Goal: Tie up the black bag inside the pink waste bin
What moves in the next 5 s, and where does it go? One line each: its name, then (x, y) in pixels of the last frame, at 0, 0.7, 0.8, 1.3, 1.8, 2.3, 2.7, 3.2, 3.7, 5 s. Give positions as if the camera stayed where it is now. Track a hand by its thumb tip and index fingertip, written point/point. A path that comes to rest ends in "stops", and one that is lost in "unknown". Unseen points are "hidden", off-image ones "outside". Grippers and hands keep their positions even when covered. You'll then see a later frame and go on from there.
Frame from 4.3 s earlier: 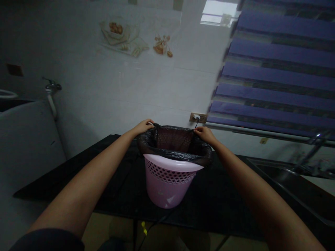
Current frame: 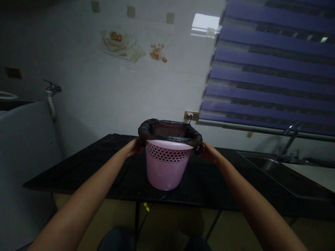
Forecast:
left hand: (145, 137)/(148, 138) (142, 137)/(144, 136) (142, 137)/(144, 136) (139, 133)/(142, 133) (138, 132)/(139, 132) (137, 131)/(139, 130) (135, 127)/(138, 126) (133, 122)/(136, 121) (133, 118)/(135, 118) (130, 111)/(132, 110)

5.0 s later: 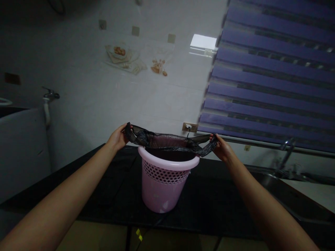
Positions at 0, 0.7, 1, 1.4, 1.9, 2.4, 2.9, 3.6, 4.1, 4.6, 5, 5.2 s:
left hand: (128, 125)/(130, 125) (128, 122)/(130, 122) (127, 120)/(129, 121) (126, 120)/(129, 121) (124, 120)/(126, 121) (123, 120)/(125, 121) (123, 119)/(124, 120) (122, 119)/(123, 120) (122, 119)/(123, 120) (122, 119)/(122, 120) (123, 116)/(123, 118) (123, 115)/(124, 117)
right hand: (214, 135)/(212, 135) (216, 133)/(214, 133) (219, 135)/(216, 134) (219, 133)/(217, 133) (220, 134)/(218, 134) (221, 135)/(220, 136) (222, 133)/(221, 135) (224, 133)/(223, 134) (224, 132)/(223, 134) (224, 130)/(223, 133) (224, 129)/(223, 132) (224, 127)/(222, 130)

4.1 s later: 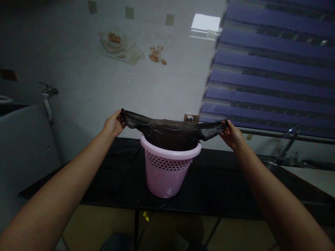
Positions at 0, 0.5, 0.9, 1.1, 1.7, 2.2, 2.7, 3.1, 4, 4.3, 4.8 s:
left hand: (122, 111)/(123, 111) (121, 111)/(122, 111) (122, 108)/(123, 109) (122, 106)/(123, 108) (123, 104)/(124, 105) (128, 101)/(128, 103) (132, 99)/(132, 101) (136, 98)/(136, 100) (145, 98)/(144, 101) (149, 98)/(146, 103) (152, 99)/(151, 104)
right hand: (226, 120)/(225, 122) (226, 118)/(225, 121) (226, 117)/(225, 119) (225, 114)/(224, 118) (223, 110)/(222, 115) (219, 107)/(218, 113) (215, 105)/(215, 111) (210, 103)/(209, 109) (202, 102)/(201, 108) (200, 102)/(199, 108) (198, 104)/(198, 110)

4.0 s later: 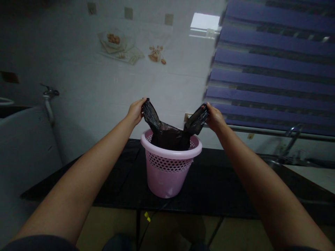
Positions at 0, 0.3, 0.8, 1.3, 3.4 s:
left hand: (147, 97)/(146, 101) (151, 98)/(148, 102) (154, 98)/(153, 104) (151, 100)/(153, 107) (162, 131)/(157, 132)
right hand: (204, 100)/(203, 107) (203, 100)/(202, 107) (201, 103)/(200, 109) (201, 106)/(200, 111) (186, 129)/(186, 130)

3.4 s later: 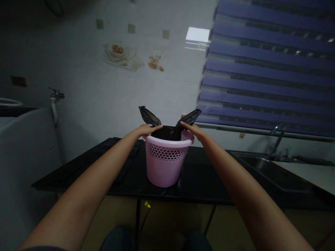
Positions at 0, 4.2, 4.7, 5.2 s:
right hand: (180, 122)/(180, 124) (171, 125)/(171, 122) stops

